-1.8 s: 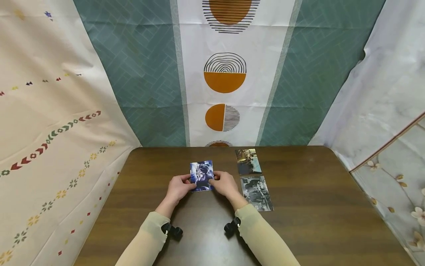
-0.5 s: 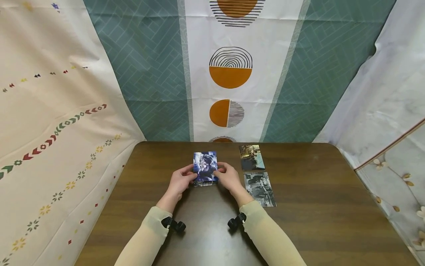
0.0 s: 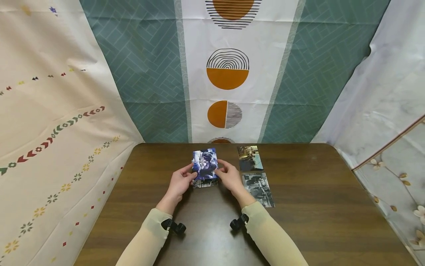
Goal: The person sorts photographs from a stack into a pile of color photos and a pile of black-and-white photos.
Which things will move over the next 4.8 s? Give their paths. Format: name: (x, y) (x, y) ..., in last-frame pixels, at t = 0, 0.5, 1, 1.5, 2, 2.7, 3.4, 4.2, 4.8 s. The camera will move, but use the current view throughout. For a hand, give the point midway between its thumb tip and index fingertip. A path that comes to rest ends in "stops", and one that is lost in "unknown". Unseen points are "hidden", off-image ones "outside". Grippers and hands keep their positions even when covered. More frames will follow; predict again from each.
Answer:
blue and purple color photo: (205, 164) (214, 163) (232, 163) (241, 165) (245, 164) (249, 155) stops
left hand: (194, 169) (203, 169) (222, 171) (231, 172) (235, 170) (240, 159) stops
right hand: (214, 165) (222, 165) (241, 166) (251, 167) (254, 167) (258, 158) stops

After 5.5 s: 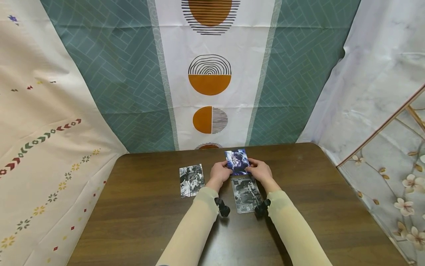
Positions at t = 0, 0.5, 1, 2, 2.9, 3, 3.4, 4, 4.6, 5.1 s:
left hand: (228, 166) (228, 165) (225, 165) (205, 173) (176, 184) (175, 185) (176, 188) stops
right hand: (246, 164) (246, 164) (247, 164) (243, 166) (212, 179) (208, 181) (201, 185) stops

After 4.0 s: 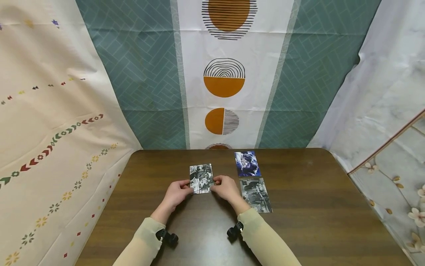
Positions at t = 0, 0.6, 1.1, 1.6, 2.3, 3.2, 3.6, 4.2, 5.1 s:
black-and-white photo of a busy scene: (201, 179) (202, 179) (202, 179) (201, 179) (203, 176) (225, 183) (238, 185) (252, 188) (255, 194)
left hand: (189, 186) (189, 186) (190, 186) (189, 185) (191, 184) (214, 189) (226, 191) (239, 191) (245, 205)
right hand: (210, 184) (210, 183) (209, 183) (208, 183) (211, 180) (235, 186) (247, 184) (260, 187) (264, 193)

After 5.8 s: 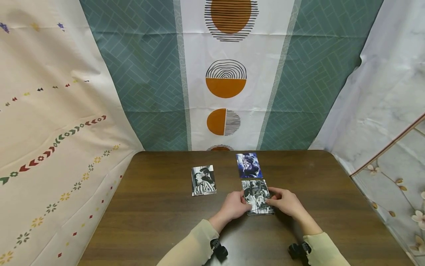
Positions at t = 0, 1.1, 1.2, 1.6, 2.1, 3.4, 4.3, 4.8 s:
black-and-white photo of a couple with striped clothing: (203, 180) (203, 180) (203, 180) (203, 180) (203, 180) (203, 177) (202, 177) (213, 181)
left hand: (246, 208) (242, 198) (239, 195) (217, 188) (191, 183) (192, 181) (192, 180) (201, 184)
right hand: (265, 195) (264, 192) (262, 191) (243, 185) (216, 183) (209, 178) (211, 179) (221, 182)

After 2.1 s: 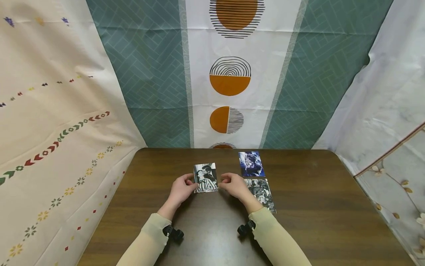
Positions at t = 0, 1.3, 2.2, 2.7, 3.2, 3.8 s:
black-and-white photo of a couple with striped clothing: (206, 177) (205, 175) (205, 175) (215, 179) (233, 184) (252, 190)
left hand: (193, 181) (194, 178) (194, 178) (203, 182) (220, 186) (239, 191)
right hand: (218, 181) (212, 176) (213, 177) (223, 180) (241, 183) (260, 189)

